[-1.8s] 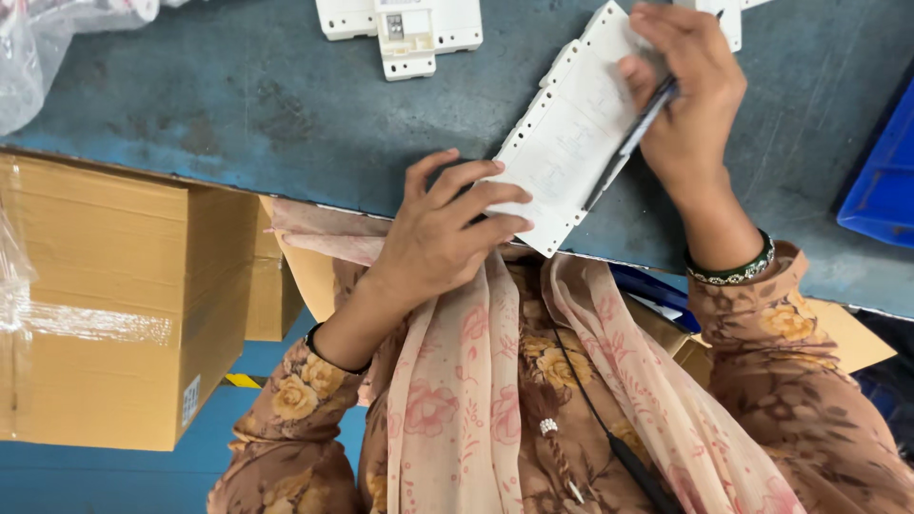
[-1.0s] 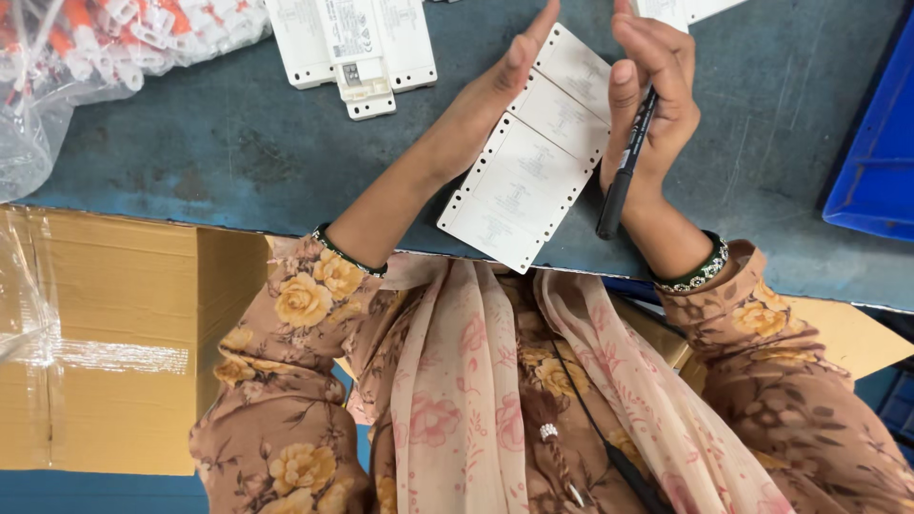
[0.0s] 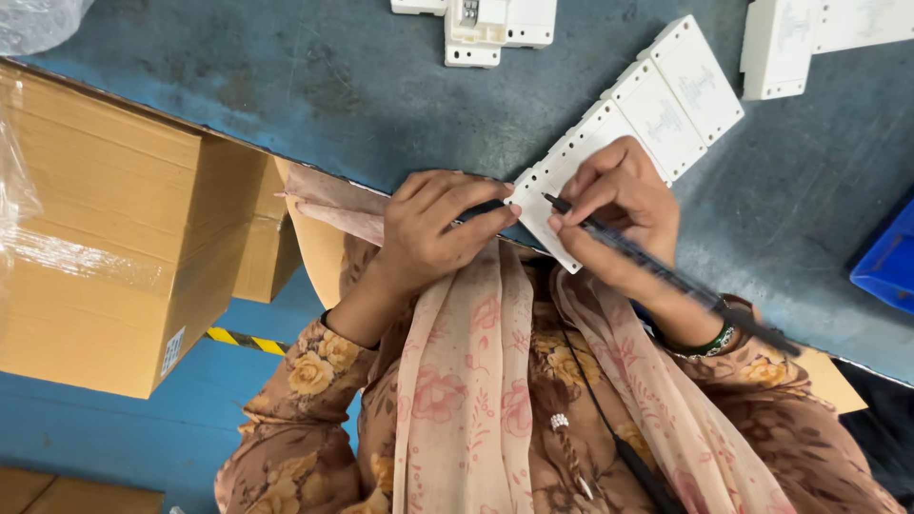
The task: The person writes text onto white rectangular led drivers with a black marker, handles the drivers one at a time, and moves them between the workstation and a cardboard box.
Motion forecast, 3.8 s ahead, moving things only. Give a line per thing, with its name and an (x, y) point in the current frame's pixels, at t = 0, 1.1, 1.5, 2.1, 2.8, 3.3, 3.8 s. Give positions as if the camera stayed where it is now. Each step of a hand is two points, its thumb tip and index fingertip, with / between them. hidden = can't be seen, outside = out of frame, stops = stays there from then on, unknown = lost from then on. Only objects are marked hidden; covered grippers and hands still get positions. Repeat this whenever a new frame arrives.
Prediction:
black marker pen: (671, 274) (647, 303) (646, 302) (649, 300) (655, 302) stops
right hand: (555, 219)/(577, 220) (541, 228)/(563, 233) (541, 226)/(564, 231) (542, 224)/(564, 229) (548, 227)/(569, 231) stops

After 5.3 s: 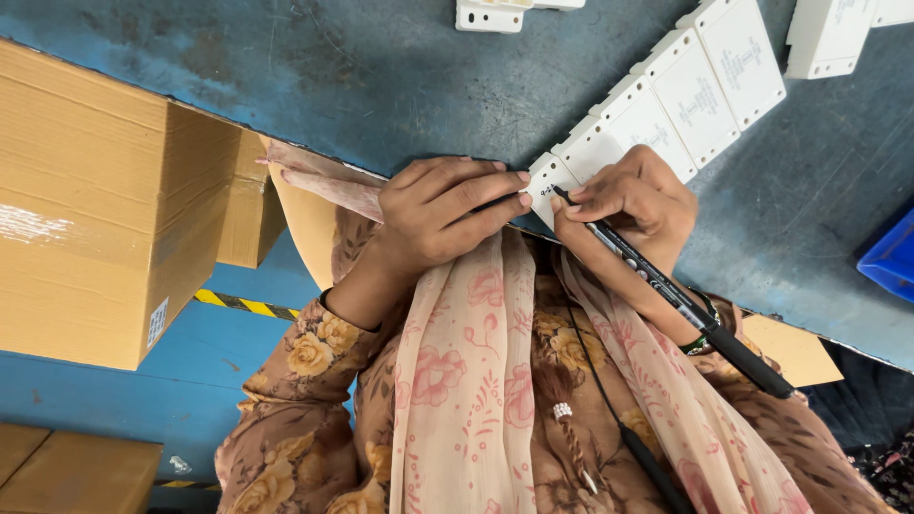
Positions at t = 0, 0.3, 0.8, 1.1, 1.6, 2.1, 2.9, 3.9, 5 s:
black marker pen: (674, 293) (680, 294) (703, 275) (695, 275) (691, 273) (688, 275) (694, 276) stops
white rectangular LED driver: (568, 207) (568, 207) (561, 226) stops
white rectangular LED driver: (604, 170) (604, 170) (595, 188) stops
white rectangular LED driver: (648, 136) (648, 136) (633, 149) stops
white rectangular LED driver: (693, 99) (693, 99) (676, 111) stops
white rectangular LED driver: (741, 59) (741, 59) (722, 67) stops
left hand: (506, 202)/(523, 194) (505, 202)/(523, 194) (564, 245)/(553, 163) (565, 234)/(559, 161) (537, 217)/(555, 162) (532, 205)/(555, 163) (539, 208)/(555, 163) stops
right hand: (559, 205)/(584, 214) (562, 207)/(586, 216) (591, 192)/(616, 198) (588, 196)/(616, 202) (587, 198)/(615, 204) (584, 197)/(611, 203) (587, 198)/(612, 204) (592, 195)/(618, 201) (597, 192)/(622, 198)

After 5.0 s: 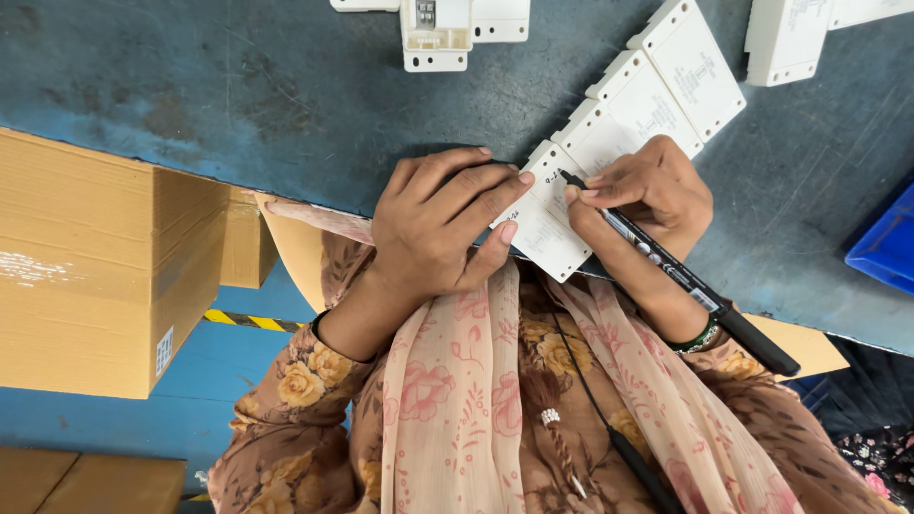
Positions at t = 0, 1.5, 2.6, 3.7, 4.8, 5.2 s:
black marker pen: (678, 273) (700, 236) (707, 241) (705, 244) (757, 221) (737, 202)
left hand: (513, 218)/(524, 175) (556, 197)/(558, 128) (557, 198)/(558, 131) (556, 198)/(558, 129) (572, 197)/(568, 110) (603, 173)/(608, 75)
right hand: (573, 195)/(598, 200) (586, 162)/(614, 165) (590, 163)/(618, 170) (592, 166)/(618, 170) (632, 141)/(658, 152) (622, 120)/(651, 130)

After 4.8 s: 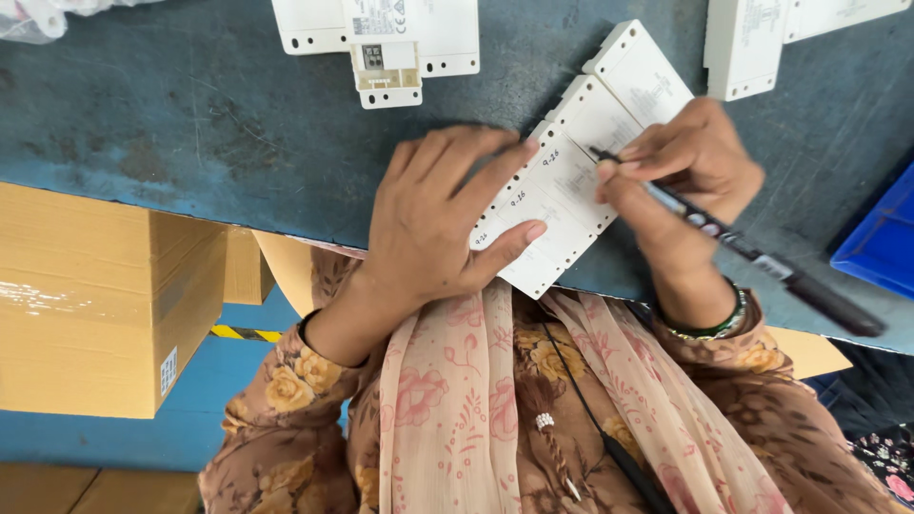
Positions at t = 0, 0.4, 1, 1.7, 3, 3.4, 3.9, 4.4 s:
black marker pen: (734, 238) (714, 220) (712, 220) (717, 221) (728, 203) (719, 206) (723, 208) (727, 183)
white rectangular LED driver: (646, 81) (647, 78) (646, 81) (646, 81) (635, 81) (638, 80) (638, 80) (625, 86)
left hand: (542, 226)/(531, 142) (573, 199)/(568, 106) (569, 197)/(566, 109) (568, 199)/(568, 110) (580, 198)/(577, 95) (586, 185)/(587, 81) (586, 184)/(585, 81) (596, 179)/(593, 65)
right hand: (605, 162)/(631, 173) (594, 141)/(622, 150) (590, 146)/(619, 152) (596, 143)/(626, 157) (607, 129)/(633, 142) (603, 129)/(628, 144) (605, 132)/(632, 144) (614, 103)/(640, 114)

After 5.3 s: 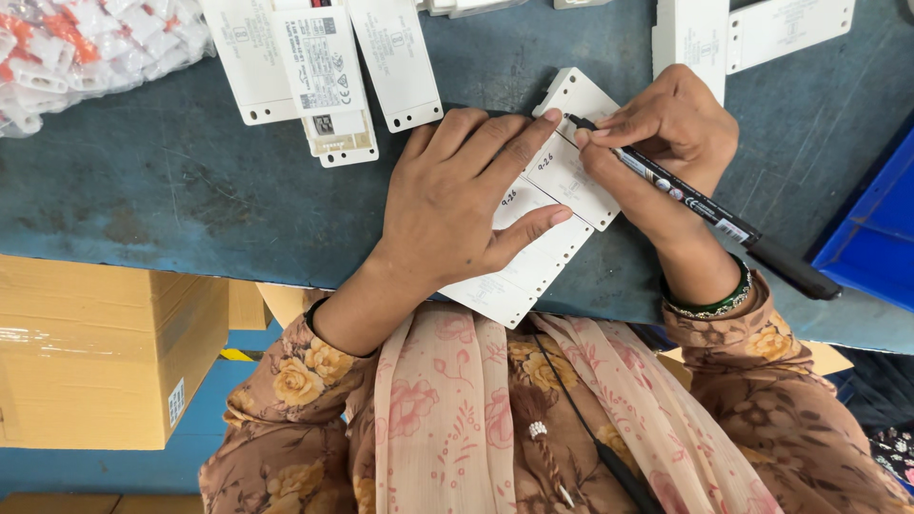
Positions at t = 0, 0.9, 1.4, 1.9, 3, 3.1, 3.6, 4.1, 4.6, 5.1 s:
black marker pen: (703, 206) (705, 202) (715, 203) (716, 202) (885, 136) (879, 142) (666, 195) (721, 259) (781, 296) (752, 261)
white rectangular LED driver: (488, 290) (488, 290) (488, 290) (488, 290) (488, 290) (488, 290) (488, 290) (613, 316) (805, 269) (805, 309)
white rectangular LED driver: (516, 257) (516, 257) (516, 257) (516, 257) (516, 257) (516, 257) (516, 257) (645, 278) (843, 231) (856, 248)
white rectangular LED driver: (541, 224) (541, 224) (541, 224) (541, 224) (541, 224) (541, 224) (541, 224) (681, 249) (903, 208) outside
white rectangular LED driver: (570, 178) (570, 178) (570, 178) (570, 178) (570, 178) (570, 178) (570, 178) (712, 209) outside outside
white rectangular LED driver: (594, 120) (594, 120) (594, 120) (594, 120) (594, 120) (594, 120) (594, 120) (736, 163) outside outside
white rectangular LED driver: (691, 46) (691, 46) (691, 46) (691, 46) (677, 48) (676, 48) (669, 42) (669, 42) (618, 139) (574, 224)
white rectangular LED driver: (788, 29) (788, 29) (788, 29) (788, 29) (788, 29) (788, 29) (788, 29) (788, 29) (722, 146) (679, 223)
right hand: (583, 135)/(609, 145) (588, 125)/(613, 141) (594, 128)/(620, 140) (590, 124)/(617, 140) outside outside (590, 187)/(650, 85) (663, 239)/(743, 157) (835, 211)/(875, 182) (742, 190)/(781, 171)

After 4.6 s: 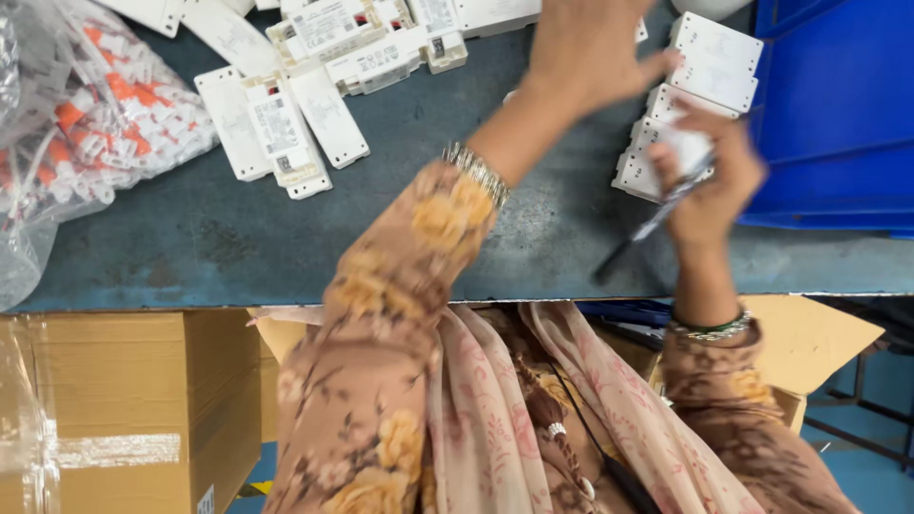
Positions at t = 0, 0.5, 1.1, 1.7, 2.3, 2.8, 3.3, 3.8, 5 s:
black marker pen: (661, 214) (638, 199) (633, 190) (597, 260) (552, 164) (557, 161) (565, 158) (557, 189) (556, 199)
white rectangular LED driver: (657, 181) (686, 220) stops
white rectangular LED driver: (674, 150) (703, 165) stops
white rectangular LED driver: (690, 117) (717, 132) stops
white rectangular LED driver: (710, 83) (736, 99) stops
white rectangular LED driver: (718, 46) (744, 66) stops
white rectangular LED driver: (542, 154) (524, 224) (505, 224) (534, 251) (495, 262) stops
white rectangular LED driver: (596, 125) (595, 197) (577, 210) (554, 214) (505, 226) stops
white rectangular LED driver: hidden (596, 113) (589, 149) (568, 174) (517, 189) stops
white rectangular LED driver: hidden (527, 106) (537, 96) (537, 96) (532, 102) (522, 156) (523, 156) (520, 149) (523, 148)
white rectangular LED driver: (438, 23) (438, 23) (438, 23) (438, 23) (438, 23) (512, 57) (516, 104) (527, 76) (527, 76)
white rectangular LED driver: (377, 60) (377, 60) (377, 60) (377, 60) (377, 60) (399, 68) (418, 74) (422, 78) (522, 22)
left hand: (666, 78)/(649, 2) (587, 222)/(603, 170) (478, 254)/(498, 191) (532, 278)/(542, 198) (474, 187)/(477, 114) (489, 74)/(500, 38) (425, 110)/(417, 52) (413, 90)/(410, 50) (535, 36)/(525, 21)
right hand: (654, 134)/(689, 116) (604, 145)/(631, 129) (609, 172)/(607, 138) (575, 205)/(586, 173) (529, 136)/(544, 85) (559, 95)/(572, 94) (535, 123)/(562, 95) (542, 143)/(555, 139) (535, 159)/(554, 147)

